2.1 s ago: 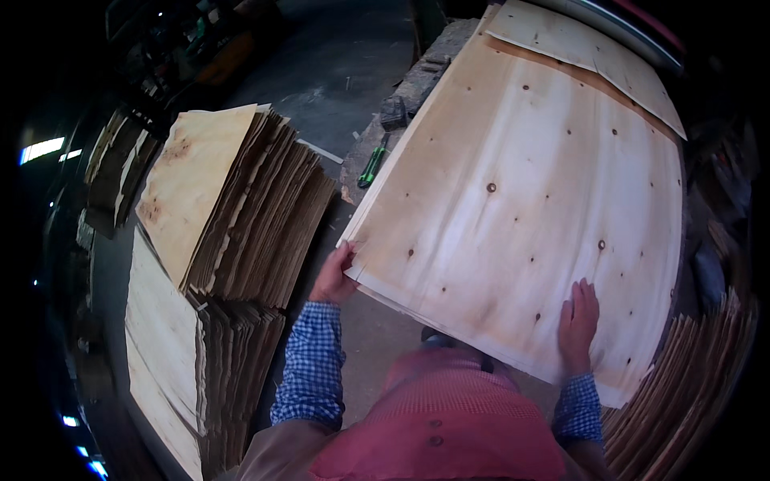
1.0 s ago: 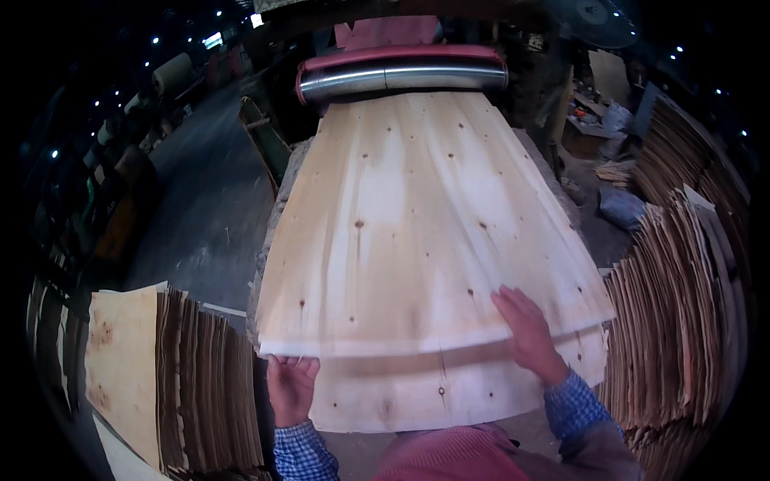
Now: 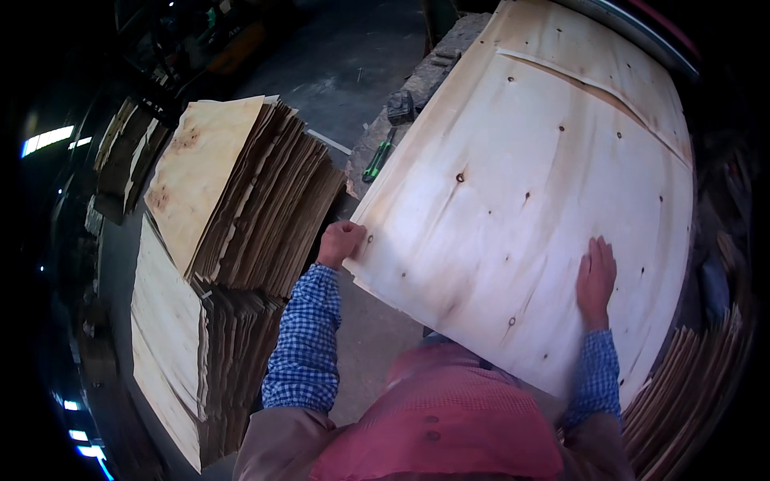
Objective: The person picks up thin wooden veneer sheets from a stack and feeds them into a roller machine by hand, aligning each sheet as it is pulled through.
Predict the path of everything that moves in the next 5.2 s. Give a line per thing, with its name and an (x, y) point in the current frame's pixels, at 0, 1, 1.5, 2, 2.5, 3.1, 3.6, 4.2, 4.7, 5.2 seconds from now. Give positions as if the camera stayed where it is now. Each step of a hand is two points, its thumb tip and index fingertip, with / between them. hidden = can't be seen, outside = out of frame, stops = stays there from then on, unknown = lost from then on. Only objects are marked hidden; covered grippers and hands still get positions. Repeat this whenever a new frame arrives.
knotty pale veneer sheet: (529, 210) (617, 175) (609, 95) (628, 26) (628, 26) (628, 26) hidden hidden hidden hidden
knotty pale veneer sheet: hidden hidden (519, 269) (527, 215) (566, 191) (585, 188) (611, 106) (590, 52) (590, 52) hidden
smooth whitish veneer sheet: hidden hidden hidden hidden hidden hidden (509, 291) (513, 212) (526, 198) (540, 181)
left hand: (361, 230)/(360, 234) (362, 288)/(377, 270) (351, 190)/(360, 184) (354, 234)/(354, 232) (378, 288)/(392, 266) (385, 299)/(399, 287) (378, 212)/(386, 205) (353, 226)/(353, 222) (366, 203)/(366, 209) (333, 180)/(354, 171)
right hand: (586, 259)/(594, 241) (530, 401)/(555, 365) (622, 233)/(629, 194) (603, 191)/(611, 178) (514, 361)/(543, 335) (509, 390)/(541, 365) (610, 264)/(620, 221) (600, 189)/(608, 176) (556, 326)/(568, 308) (511, 372)/(532, 348)

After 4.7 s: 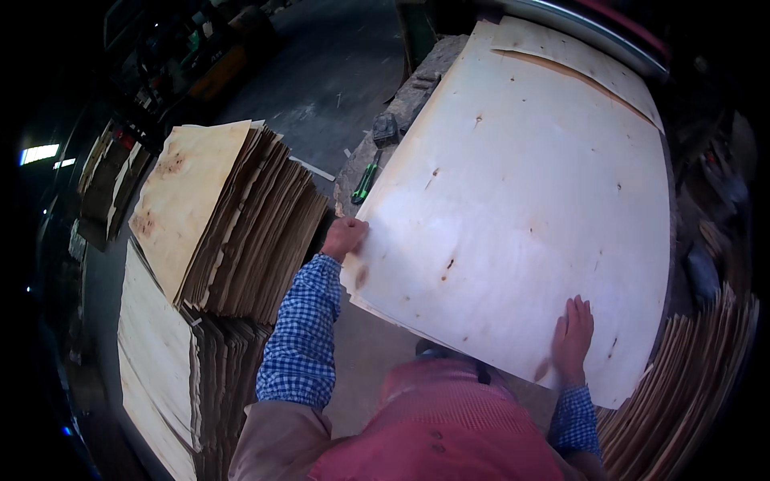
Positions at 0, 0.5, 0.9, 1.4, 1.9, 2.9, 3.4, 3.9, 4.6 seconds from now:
smooth whitish veneer sheet: (523, 204) (546, 182) (573, 170) (569, 107) (576, 73) (576, 73) hidden hidden hidden
whitish veneer sheet with slits: hidden hidden hidden (502, 272) (511, 220) (546, 185) (600, 116) (567, 67) (567, 67)
pale veneer sheet with dark knot: hidden hidden hidden hidden hidden hidden (554, 261) (554, 261) (502, 218)
left hand: (365, 224)/(364, 230) (342, 197)/(362, 188) (337, 203)/(355, 203) (356, 242)/(351, 239) (356, 232)/(357, 236) (372, 314)/(381, 276) (461, 280)/(485, 264) (559, 358)/(582, 311) (347, 230)/(345, 225)
right hand: (563, 322)/(572, 302) (529, 370)/(547, 344) (568, 375)/(584, 335) (613, 211)/(611, 177) (575, 229)/(582, 214) (542, 394)/(555, 358) (602, 262)/(610, 224) (579, 176)/(586, 161) (538, 361)/(554, 339)

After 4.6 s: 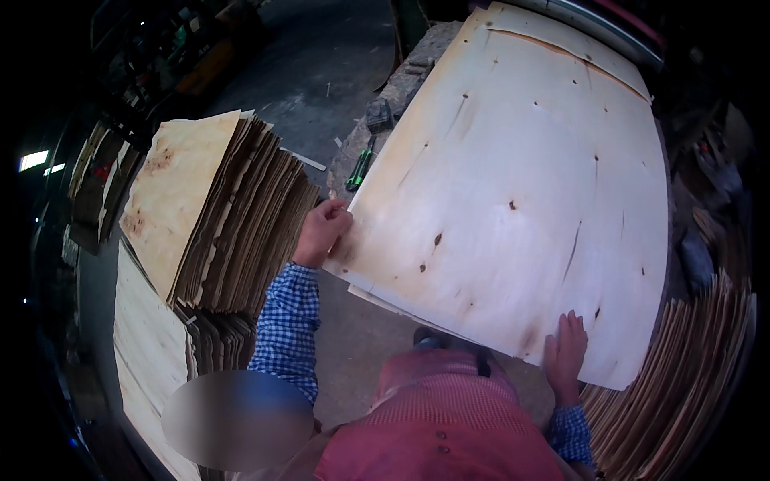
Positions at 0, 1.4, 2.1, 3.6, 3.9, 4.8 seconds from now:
pale veneer sheet with dark knot: (517, 192) (558, 75) (572, 50) hidden hidden hidden
pale veneer sheet with dark knot: hidden (498, 236) (523, 191) (564, 73) (571, 64) (571, 64)
cracked veneer sheet with long knots: hidden hidden hidden (498, 241) (514, 217) (565, 201)
left hand: (349, 216)/(346, 210) (346, 232)/(341, 229) (341, 244)/(350, 239) (346, 250)/(346, 247) (350, 240)/(346, 244) (346, 293)/(355, 274)
right hand: (549, 341)/(564, 318) (576, 175)/(580, 149) (525, 330)/(546, 303) (596, 175)/(603, 157) (575, 225)/(581, 209) (512, 396)/(532, 363)

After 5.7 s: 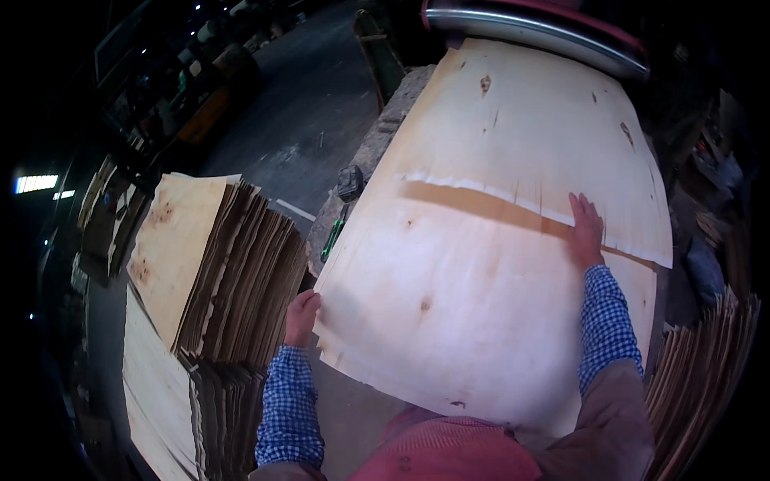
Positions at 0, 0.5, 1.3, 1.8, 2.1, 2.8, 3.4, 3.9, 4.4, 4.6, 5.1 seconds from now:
cracked veneer sheet with long knots: (541, 132) (538, 87) (538, 87) hidden hidden hidden hidden hidden hidden hidden hidden
smooth cream veneer sheet: (481, 307) (475, 251) (465, 274) (511, 243) (543, 175) (555, 108) (555, 108) hidden hidden hidden hidden
pale veneer sheet with round knots: hidden hidden hidden hidden (475, 359) (475, 359) (498, 257) (491, 264) (490, 272) (507, 243) (540, 163)
left hand: (318, 297)/(318, 293) (309, 287)/(312, 286) (310, 308)/(327, 296) (355, 349)/(361, 320) (368, 288)/(380, 285) (342, 381)/(348, 383) (360, 374)/(370, 374) (357, 368)/(368, 364) (342, 378)/(347, 372) (357, 367)/(363, 368) (345, 360)/(355, 364)
right hand: (575, 228)/(574, 197) (549, 295)/(558, 275) (497, 406)/(504, 396) (511, 411)/(520, 379) (542, 310)/(549, 274) (534, 250)/(546, 232) (501, 419)/(525, 389) (502, 416)/(526, 387) (502, 422)/(529, 394) (505, 404)/(531, 378) (529, 295)/(551, 272)

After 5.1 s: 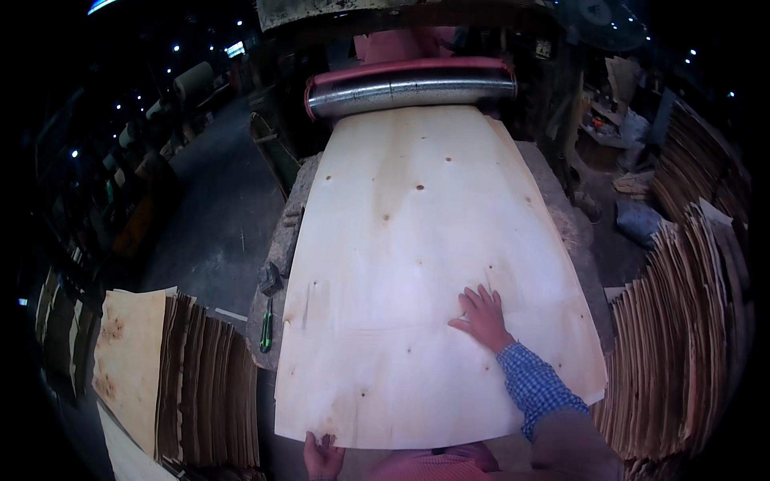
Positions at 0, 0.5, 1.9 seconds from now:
pale veneer sheet with round knots: (415, 210) (420, 165) hidden
pale veneer sheet with brown streak: (421, 385) (421, 385) (460, 270)
left hand: (312, 433)/(322, 434) (310, 436)/(324, 428) (384, 422)/(387, 438)
right hand: (452, 323)/(464, 296) (449, 273)/(454, 257) (554, 368)/(569, 351)

